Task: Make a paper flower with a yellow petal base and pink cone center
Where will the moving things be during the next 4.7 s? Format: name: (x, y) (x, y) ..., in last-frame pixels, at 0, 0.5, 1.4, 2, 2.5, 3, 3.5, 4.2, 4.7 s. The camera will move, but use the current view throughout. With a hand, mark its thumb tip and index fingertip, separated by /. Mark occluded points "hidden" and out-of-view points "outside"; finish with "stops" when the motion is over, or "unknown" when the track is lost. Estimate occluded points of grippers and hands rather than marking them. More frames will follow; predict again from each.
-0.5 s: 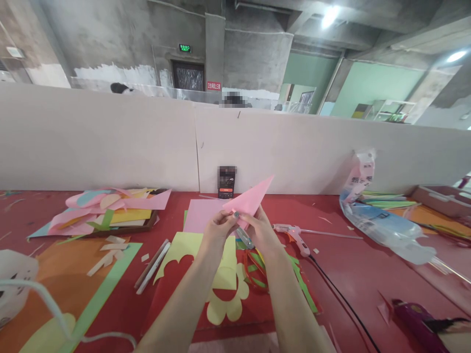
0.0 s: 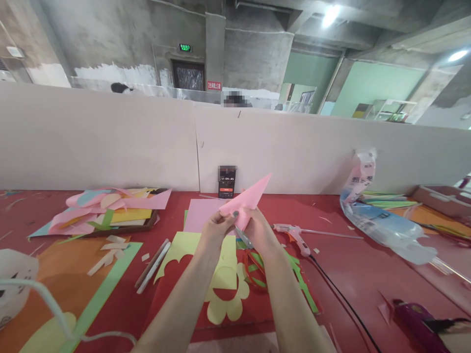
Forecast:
right hand: (244, 207)/(240, 191) (250, 200)/(242, 192) (245, 201)/(238, 194) (243, 205)/(241, 196) (242, 207)/(242, 191) (249, 201)/(251, 190) stops

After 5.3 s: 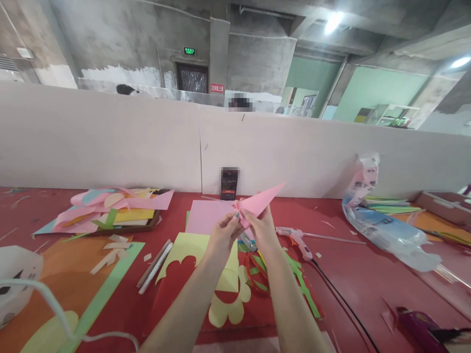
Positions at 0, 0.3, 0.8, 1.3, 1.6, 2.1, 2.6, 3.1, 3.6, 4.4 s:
pink paper cone: (256, 204) (256, 205) (255, 205) (253, 205) (252, 205) stops
left hand: (240, 215)/(241, 214) (240, 215)/(241, 215) (240, 216)/(240, 216) (240, 216)/(236, 218) (240, 217)/(236, 219) (241, 216)/(236, 222) (238, 214)/(231, 220) (237, 214)/(230, 220) (234, 211)/(230, 216) (238, 215)/(236, 218)
right hand: (244, 209)/(256, 193) (244, 210)/(257, 192) (242, 212)/(257, 192) (240, 214)/(254, 191) (242, 215)/(247, 193) (246, 220)/(242, 195) (253, 203)/(247, 194) (252, 203)/(245, 196) (246, 206)/(245, 196) (242, 207)/(245, 200)

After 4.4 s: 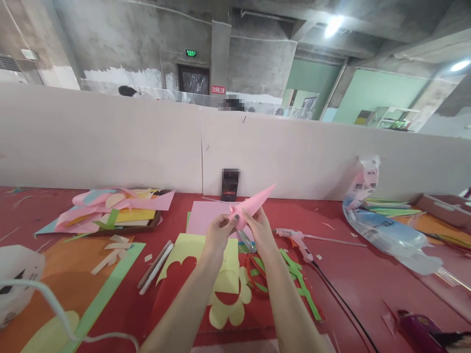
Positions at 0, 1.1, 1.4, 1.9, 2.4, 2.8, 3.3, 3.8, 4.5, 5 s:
left hand: (239, 216)/(237, 219) (239, 213)/(237, 216) (239, 216)/(234, 217) (237, 214)/(234, 214) (231, 213)/(228, 220) (226, 211)/(225, 217) (236, 214)/(234, 220) (237, 214)/(237, 216) (235, 213)/(232, 220) (233, 213)/(228, 224)

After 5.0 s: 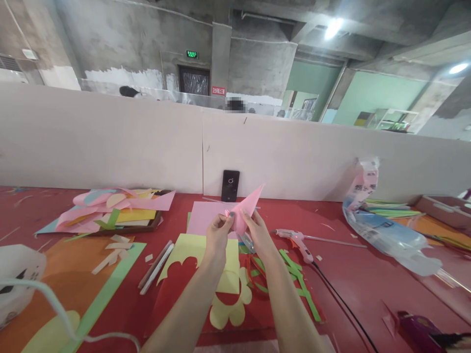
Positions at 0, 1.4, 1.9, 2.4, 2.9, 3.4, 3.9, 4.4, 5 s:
pink paper cone: (245, 208) (255, 208) (251, 207) (249, 207) (249, 207) (257, 207) (257, 207) (256, 207) (253, 208)
left hand: (234, 214)/(229, 225) (241, 217)/(241, 216) (240, 215)/(238, 221) (240, 218)/(232, 225) (240, 216)/(236, 224) (242, 215)/(243, 220) stops
right hand: (242, 210)/(240, 205) (246, 210)/(248, 204) (242, 213)/(244, 206) (243, 209)/(239, 207) (243, 210)/(241, 205) (251, 210)/(252, 204) (246, 212)/(251, 203) (249, 211)/(251, 204) (245, 213)/(248, 206)

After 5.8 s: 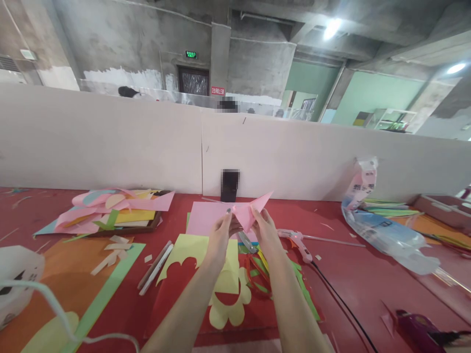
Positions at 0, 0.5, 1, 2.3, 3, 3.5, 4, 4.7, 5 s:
left hand: (235, 212)/(241, 215) (236, 212)/(239, 216) (243, 217)/(242, 223) (237, 216)/(236, 219) (234, 215)/(237, 223) (232, 215)/(234, 223) (233, 214)/(234, 225) (239, 217)/(240, 226) (240, 217)/(243, 225)
right hand: (253, 207)/(254, 207) (256, 205)/(251, 207) (251, 208)/(256, 204) (246, 209)/(253, 201) (243, 209)/(250, 203) (241, 209)/(248, 202) (243, 209)/(249, 199) (244, 209)/(251, 203) (248, 209)/(253, 201)

